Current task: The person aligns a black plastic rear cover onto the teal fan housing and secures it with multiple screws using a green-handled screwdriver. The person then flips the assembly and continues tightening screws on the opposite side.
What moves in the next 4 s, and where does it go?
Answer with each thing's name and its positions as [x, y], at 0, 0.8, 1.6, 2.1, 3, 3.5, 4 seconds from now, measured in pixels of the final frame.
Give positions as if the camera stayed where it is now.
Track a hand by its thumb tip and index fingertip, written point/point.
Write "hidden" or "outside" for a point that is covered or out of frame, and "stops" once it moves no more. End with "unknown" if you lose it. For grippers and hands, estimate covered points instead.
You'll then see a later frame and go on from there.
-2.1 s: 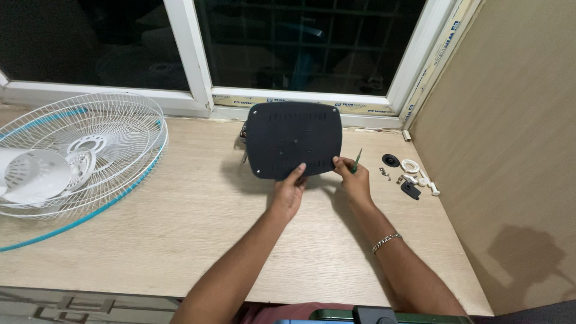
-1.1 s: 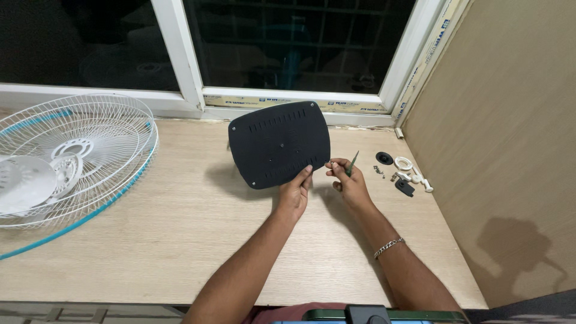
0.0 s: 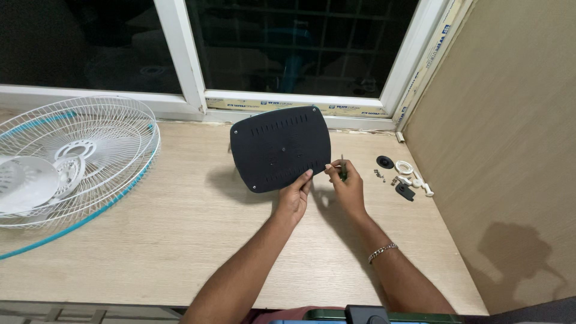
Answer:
green-handled screwdriver: [343, 171] [338, 181] [338, 168] [360, 161] [345, 170] [346, 169] [330, 169]
right hand: [329, 166]/[330, 167] [326, 176]/[325, 165] [335, 174]/[339, 159] [363, 157]/[357, 159] [340, 172]/[344, 165] [339, 169]/[343, 165] [323, 173]/[331, 160]

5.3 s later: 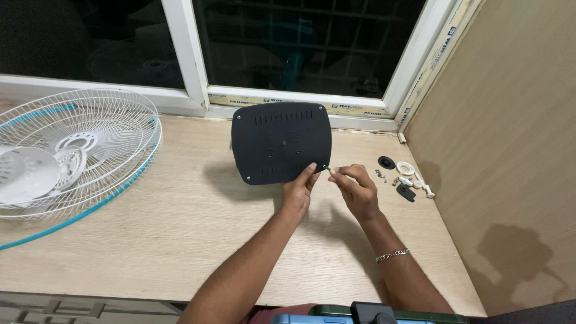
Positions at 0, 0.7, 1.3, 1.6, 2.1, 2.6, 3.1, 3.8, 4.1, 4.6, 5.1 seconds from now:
right hand: [329, 179]/[330, 170] [337, 177]/[338, 164] [327, 177]/[337, 171] [333, 182]/[350, 178] [339, 179]/[333, 178] [334, 181]/[334, 180] [335, 182]/[335, 180] [336, 181]/[337, 179] [338, 179]/[340, 179] [332, 178]/[332, 184] [330, 176]/[330, 179]

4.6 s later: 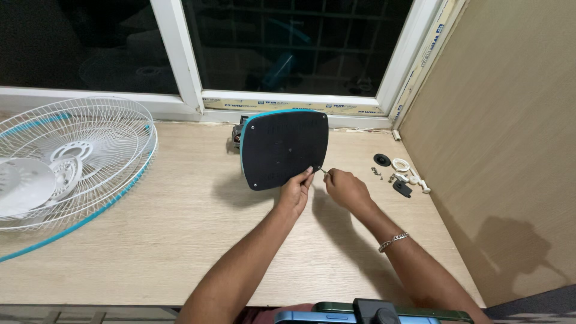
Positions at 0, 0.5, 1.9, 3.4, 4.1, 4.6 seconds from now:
teal fan base with black cover: [284, 149] [284, 149] [289, 146] [270, 162] [228, 182] [204, 171]
green-handled screwdriver: [328, 176] [331, 177] [342, 187] [369, 199] stops
left hand: [309, 170]/[308, 167] [309, 170]/[307, 166] [311, 171]/[308, 165] [291, 194]/[296, 201] [272, 192]/[261, 165] [212, 176]/[217, 165]
right hand: [328, 177]/[329, 183] [326, 175]/[326, 178] [335, 173]/[333, 179] [306, 167]/[319, 146] [272, 215]/[269, 199] [291, 179]/[295, 178]

